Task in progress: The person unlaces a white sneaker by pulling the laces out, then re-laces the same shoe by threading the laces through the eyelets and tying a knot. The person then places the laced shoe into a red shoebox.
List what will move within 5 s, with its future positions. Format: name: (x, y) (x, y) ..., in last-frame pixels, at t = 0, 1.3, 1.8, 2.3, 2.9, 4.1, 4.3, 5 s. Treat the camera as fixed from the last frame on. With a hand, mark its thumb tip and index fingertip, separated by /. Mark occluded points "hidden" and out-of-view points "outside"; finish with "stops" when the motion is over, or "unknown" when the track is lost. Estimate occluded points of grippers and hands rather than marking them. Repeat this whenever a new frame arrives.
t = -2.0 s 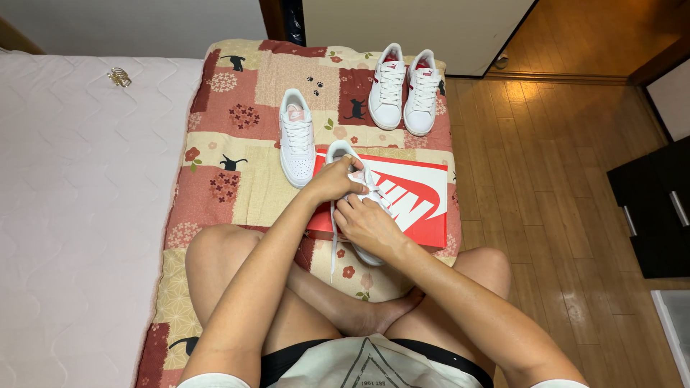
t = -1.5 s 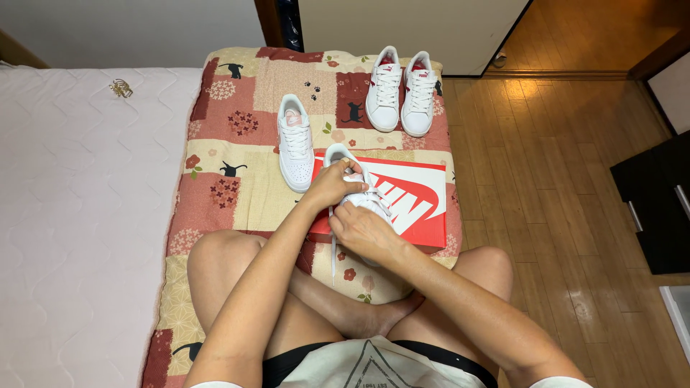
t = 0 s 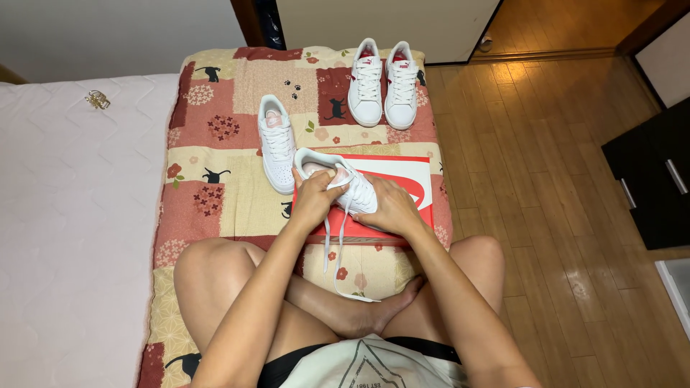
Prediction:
white sneaker with pink tongue label: (345, 188) (355, 183) (353, 183) (353, 183) (356, 181) (349, 180) (346, 185) (355, 207)
white shoelace: (348, 198) (358, 195) (413, 218) (452, 231) (370, 221) (354, 202) (355, 205) (343, 211)
left hand: (345, 185)/(341, 176) (345, 174)/(333, 168) (344, 178)/(332, 164) (345, 178)/(336, 171) (336, 174)/(326, 167) (345, 201)/(340, 185) (345, 204)/(343, 188) (337, 215)/(345, 199)
right hand: (358, 220)/(364, 174) (359, 205)/(352, 210) (471, 273)/(458, 260) (593, 321)/(585, 294) (397, 216)/(388, 206) (353, 191)/(360, 188) (354, 186)/(358, 184) (355, 200)/(347, 196)

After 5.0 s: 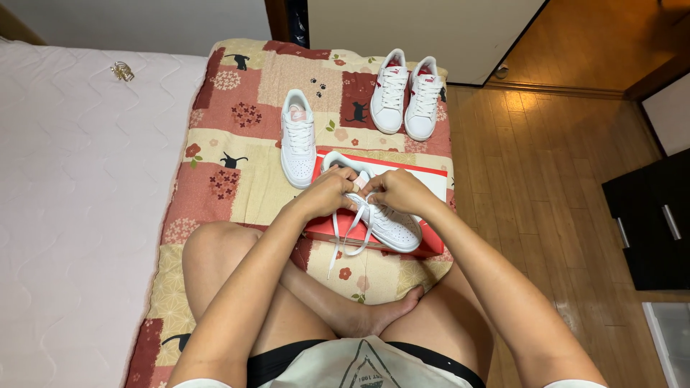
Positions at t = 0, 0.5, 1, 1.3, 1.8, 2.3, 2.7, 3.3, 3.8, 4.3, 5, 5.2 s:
white sneaker with pink tongue label: (374, 207) (375, 210) (375, 210) (376, 212) (376, 211) (366, 207) (361, 206) stops
white shoelace: (361, 209) (407, 157) (376, 199) (374, 202) (371, 201) (368, 194) (367, 192) (356, 198) (354, 198) (360, 191) stops
left hand: (356, 212)/(365, 198) (350, 215)/(361, 201) (357, 219)/(361, 198) (359, 216)/(363, 201) (351, 208)/(354, 187) (349, 203)/(354, 178) (352, 199)/(356, 178) (348, 195)/(343, 198) (345, 195)/(349, 197) (348, 187)/(348, 172) (355, 176)/(353, 167) (357, 179)/(355, 169)
right hand: (375, 200)/(367, 195) (494, 72)/(491, 76) (398, 193)/(391, 179) (381, 197)/(368, 187) (370, 192)/(366, 180) (381, 176)/(380, 174) (377, 176)/(374, 173) (361, 203)/(361, 185) (357, 195)/(356, 188) (369, 180)/(369, 183) (370, 174)/(368, 160) (368, 172)/(366, 164)

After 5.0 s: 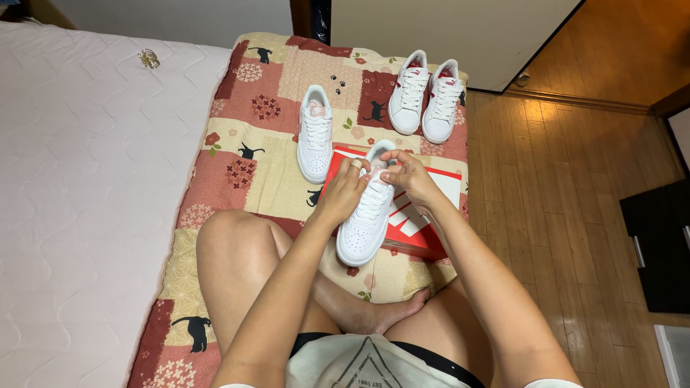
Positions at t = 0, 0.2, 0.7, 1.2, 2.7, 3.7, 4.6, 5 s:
left hand: (369, 177)/(367, 168) (370, 180)/(368, 170) (362, 175)/(365, 170) (367, 173)/(366, 173) (264, 189)/(271, 185) (354, 196)/(354, 193) (360, 186)/(363, 181) (358, 190)/(352, 188)
right hand: (383, 176)/(382, 161) (382, 174)/(380, 166) (387, 190)/(381, 186) (388, 189)/(391, 176) (543, 211)/(542, 203) (402, 209)/(406, 213) (401, 214)/(405, 213) (414, 200)/(418, 203)

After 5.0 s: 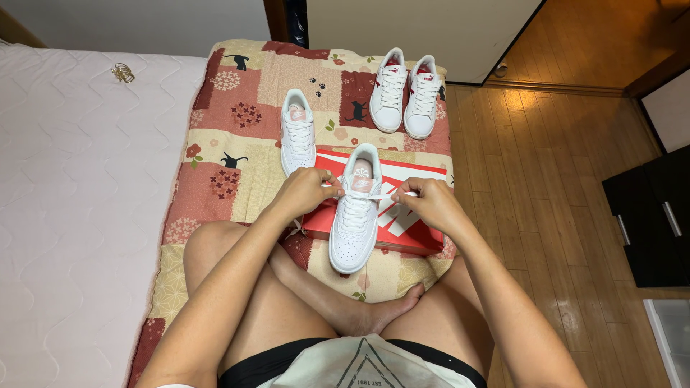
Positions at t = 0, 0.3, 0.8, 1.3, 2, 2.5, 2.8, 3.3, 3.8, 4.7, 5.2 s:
white shoelace: (360, 196) (360, 197) (362, 197) (367, 195) (407, 216) (387, 219) (382, 218) (379, 211) (378, 211) (375, 203) (355, 190)
left hand: (340, 191)/(334, 189) (343, 191)/(333, 189) (343, 193)/(337, 193) (331, 183)/(321, 183) (356, 191)/(364, 190) (359, 193)/(364, 191) (359, 192)/(362, 189) (366, 194)/(363, 187) (366, 197)/(364, 189) (365, 188)/(364, 186) (306, 126)/(312, 129)
right hand: (397, 197)/(401, 199) (394, 200)/(397, 200) (397, 196)/(396, 205) (433, 193)/(429, 204) (538, 254)/(531, 241) (400, 198)/(394, 193) (392, 199)/(382, 202) (380, 199)/(378, 195) (382, 199)/(382, 197) (400, 187)/(379, 171) (381, 200)/(371, 180)

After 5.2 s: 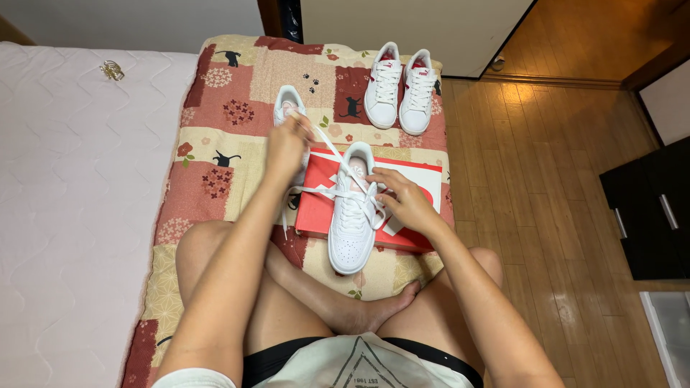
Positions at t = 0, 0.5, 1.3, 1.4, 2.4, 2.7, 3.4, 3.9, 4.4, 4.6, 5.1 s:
white shoelace: (353, 189) (352, 194) (357, 203) (357, 202) (354, 199) (354, 196) (326, 189) (312, 198) (345, 199) stops
left hand: (303, 125)/(309, 128) (316, 158)/(315, 138) (359, 176)/(357, 174) (360, 173)/(356, 172) (352, 186)/(355, 160) (341, 189)/(339, 176) (238, 179)/(242, 170) (212, 194)/(208, 192) (339, 193)/(336, 190) (337, 192)/(334, 190) (334, 193)/(343, 174)
right hand: (379, 199)/(369, 178) (386, 187)/(391, 194) (374, 199)/(371, 205) (375, 198)/(371, 201) (368, 167)/(375, 166) (353, 173)/(358, 174) (358, 179)/(355, 173) (356, 195)/(355, 183) stops

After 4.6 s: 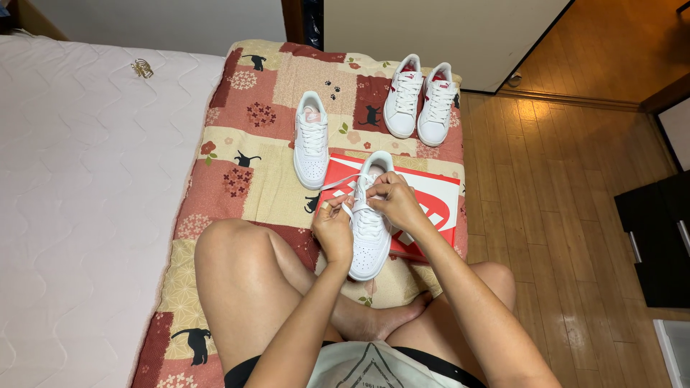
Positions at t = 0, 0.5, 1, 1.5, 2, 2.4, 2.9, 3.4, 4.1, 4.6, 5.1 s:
white sneaker with pink tongue label: (370, 218) (369, 220) (371, 217) (370, 217) (370, 218) (370, 218) (371, 217) (380, 223) (391, 208) stops
white shoelace: (359, 207) (363, 204) (375, 188) (380, 190) (370, 204) (369, 202) (369, 198) (376, 203) (391, 196) (392, 206) (396, 206)
left hand: (351, 199)/(348, 197) (349, 200)/(359, 182) (357, 192)/(367, 183) (361, 190)/(365, 184) (360, 203)/(363, 186) (358, 198)/(360, 184) (360, 198)/(360, 192) (363, 205)/(369, 189) (380, 210)/(379, 195) (372, 209)/(381, 208) (367, 205)/(376, 199)
right hand: (368, 204)/(368, 197) (370, 202)/(370, 194) (432, 138)/(425, 138) (443, 126)/(444, 101) (375, 186)/(381, 181) (375, 203)/(379, 190) (376, 202)/(377, 200) (377, 211)/(382, 205) (404, 204)/(404, 200) (390, 211)/(389, 227) (388, 221)/(385, 217)

